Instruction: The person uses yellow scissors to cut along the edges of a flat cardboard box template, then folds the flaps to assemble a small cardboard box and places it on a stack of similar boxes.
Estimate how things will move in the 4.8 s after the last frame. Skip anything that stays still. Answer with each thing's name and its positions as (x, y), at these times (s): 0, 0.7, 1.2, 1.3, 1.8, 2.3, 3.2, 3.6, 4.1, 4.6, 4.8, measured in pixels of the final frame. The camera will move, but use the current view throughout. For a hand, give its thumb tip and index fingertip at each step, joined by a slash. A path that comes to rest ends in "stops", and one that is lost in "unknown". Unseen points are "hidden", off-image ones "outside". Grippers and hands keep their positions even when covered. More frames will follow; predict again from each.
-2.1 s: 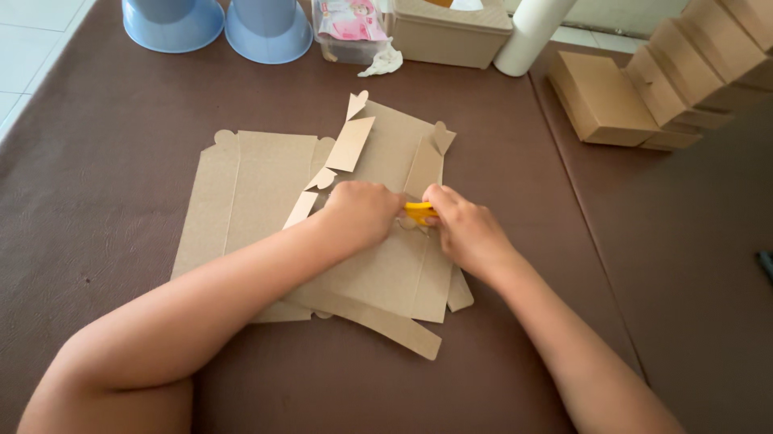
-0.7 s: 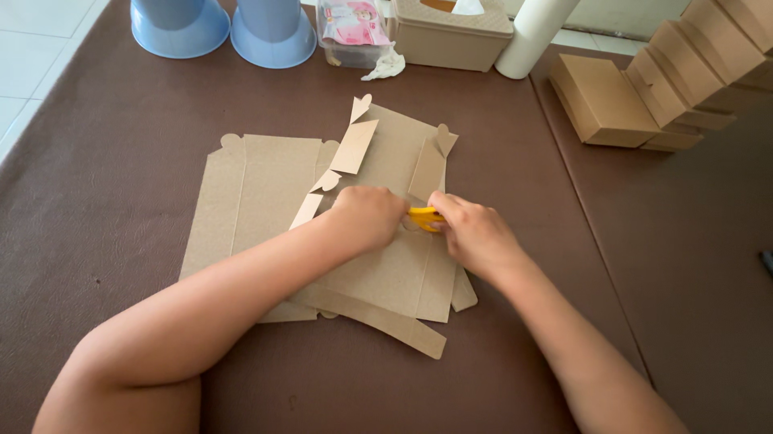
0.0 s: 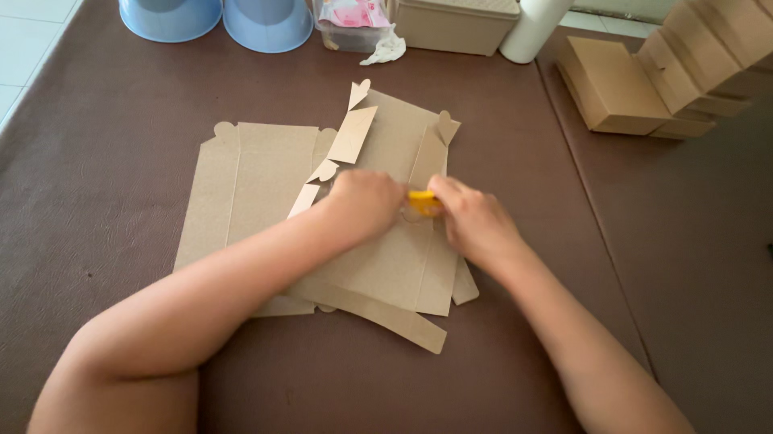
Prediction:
left hand: (389, 206)/(393, 200) (409, 215)/(402, 184) (408, 217)/(401, 182) (409, 216)/(404, 181) (410, 216)/(404, 181) (409, 216)/(403, 182) (407, 195)/(394, 188) (412, 217)/(408, 180) stops

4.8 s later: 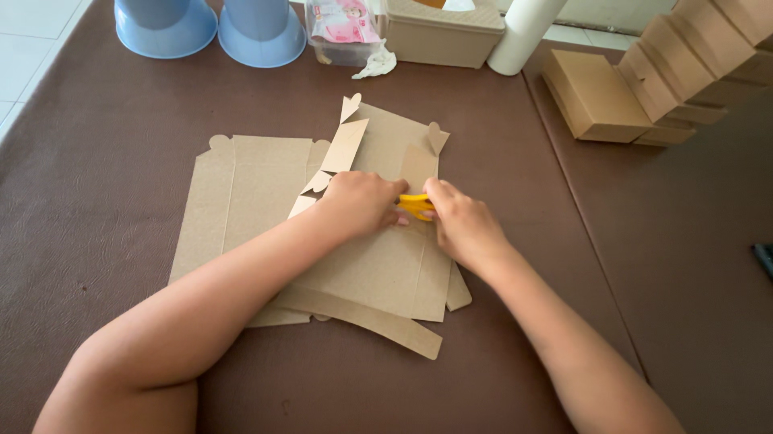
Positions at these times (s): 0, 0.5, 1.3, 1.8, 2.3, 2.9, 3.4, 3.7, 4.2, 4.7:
yellow-handled scissors: (406, 203) (405, 203) (406, 209) (409, 215) (468, 189) (511, 149) (475, 179) (482, 165) (444, 177) (409, 187)
cardboard box template with folded flaps: (376, 228) (375, 229) (374, 223) (375, 224) (375, 226) (367, 195) stops
left hand: (403, 225)/(398, 192) (403, 225)/(398, 190) (392, 220)/(381, 217) (402, 227)/(384, 222) (407, 277)/(429, 165) (402, 274)/(398, 192) (413, 251)/(421, 203) (412, 251)/(421, 207) (411, 255)/(406, 206) (409, 273)/(409, 216)
right hand: (440, 212)/(434, 196) (443, 211)/(435, 197) (444, 218)/(433, 204) (445, 222)/(435, 209) (492, 200)/(495, 196) (501, 179)/(489, 170) (469, 205)/(460, 209) (474, 190)/(456, 191) (436, 202)/(421, 200) (445, 198)/(435, 183)

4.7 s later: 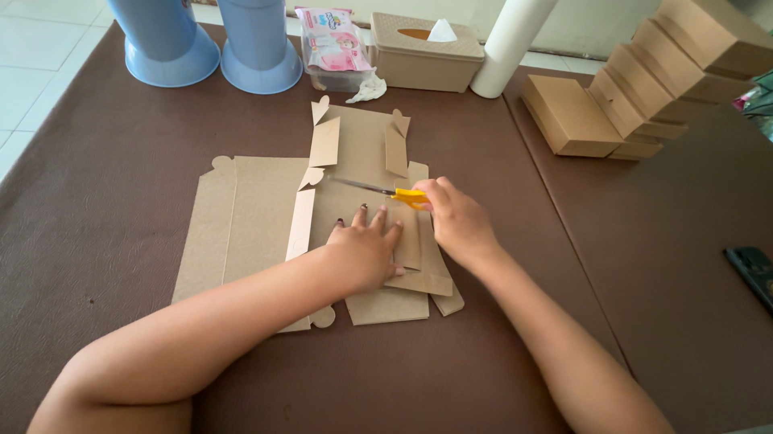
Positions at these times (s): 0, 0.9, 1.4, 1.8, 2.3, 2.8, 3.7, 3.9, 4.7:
left hand: (400, 274)/(398, 222) (380, 195)/(373, 185) (370, 202)/(376, 195) (369, 203)/(377, 196) (370, 201)/(372, 195) (370, 203)/(379, 200) (371, 211)/(375, 208) (370, 208)/(375, 204) (369, 201)/(371, 196)

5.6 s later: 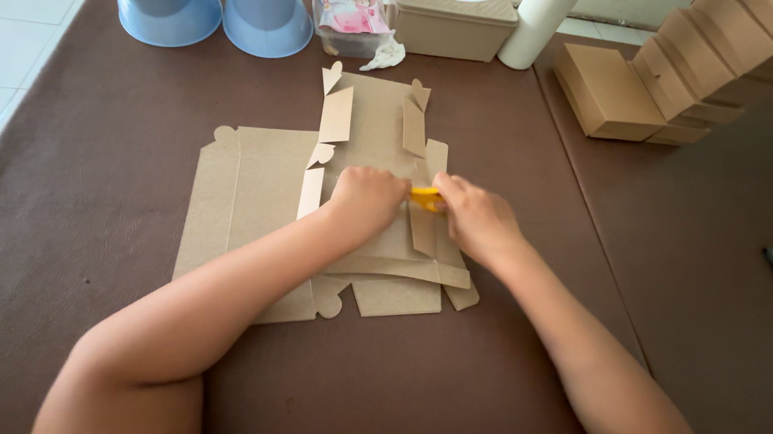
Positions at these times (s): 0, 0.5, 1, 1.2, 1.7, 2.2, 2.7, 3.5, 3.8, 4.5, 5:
yellow-handled scissors: (417, 194) (417, 207) (419, 215) (419, 213) (418, 222) (421, 226) (418, 230) (420, 242) (420, 245) (428, 240) (416, 212)
left hand: (388, 200)/(392, 197) (389, 211)/(393, 208) (391, 221)/(392, 218) (389, 222)/(392, 218) (388, 229)/(391, 224) (390, 235)/(393, 230) (389, 240)/(393, 236) (387, 256)/(392, 250) (385, 260)/(392, 250) (390, 250)/(395, 245) (389, 219)/(391, 213)
right hand: (449, 202)/(443, 192) (453, 213)/(446, 203) (453, 220)/(446, 213) (449, 220)/(446, 215) (454, 230)/(445, 222) (458, 235)/(448, 226) (445, 239)/(447, 231) (455, 247)/(448, 241) (457, 248)/(449, 244) (469, 252)/(456, 243) (456, 223)/(442, 207)

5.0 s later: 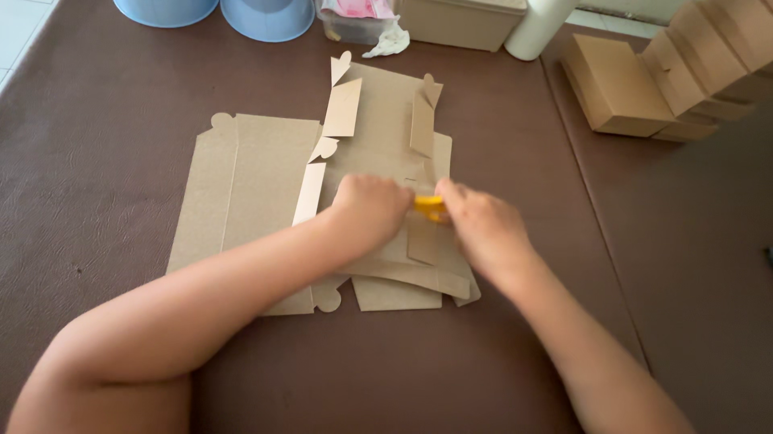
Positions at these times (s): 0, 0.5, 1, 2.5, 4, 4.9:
yellow-handled scissors: (420, 204) (423, 187) (422, 186) (422, 190) (424, 221) (424, 235)
left hand: (392, 210)/(394, 204) (399, 190)/(397, 184) (393, 188)/(395, 185) (392, 195)/(396, 191) (392, 230)/(395, 227) (385, 249)/(391, 242)
right hand: (461, 217)/(447, 200) (454, 196)/(446, 182) (454, 194)/(447, 181) (457, 197)/(450, 190) (466, 236)/(454, 225) (465, 250)/(451, 242)

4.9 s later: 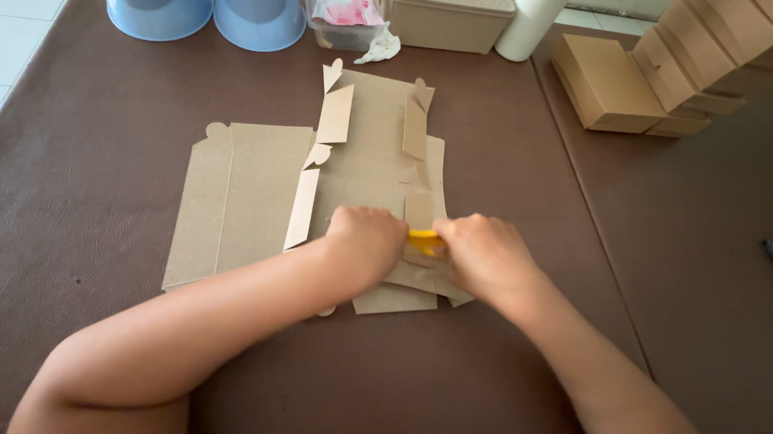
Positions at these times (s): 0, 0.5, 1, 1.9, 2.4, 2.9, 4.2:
yellow-handled scissors: (415, 237) (414, 237) (431, 222) (474, 200) (445, 207) (422, 209) (428, 212)
cardboard box template with folded flaps: (367, 184) (368, 182) (363, 187) (362, 163) (363, 165) (366, 162) (368, 153)
left hand: (377, 252)/(382, 244) (376, 252)/(381, 246) (397, 226)/(431, 156) (426, 240)/(420, 185) (427, 229)/(417, 183) (420, 237)/(419, 185) (427, 241)/(411, 206)
right hand: (457, 251)/(443, 244) (455, 248)/(441, 239) (457, 242)/(459, 235) (484, 228)/(476, 232) (452, 240)/(444, 236) (439, 225)/(444, 212) (464, 226)/(440, 201)

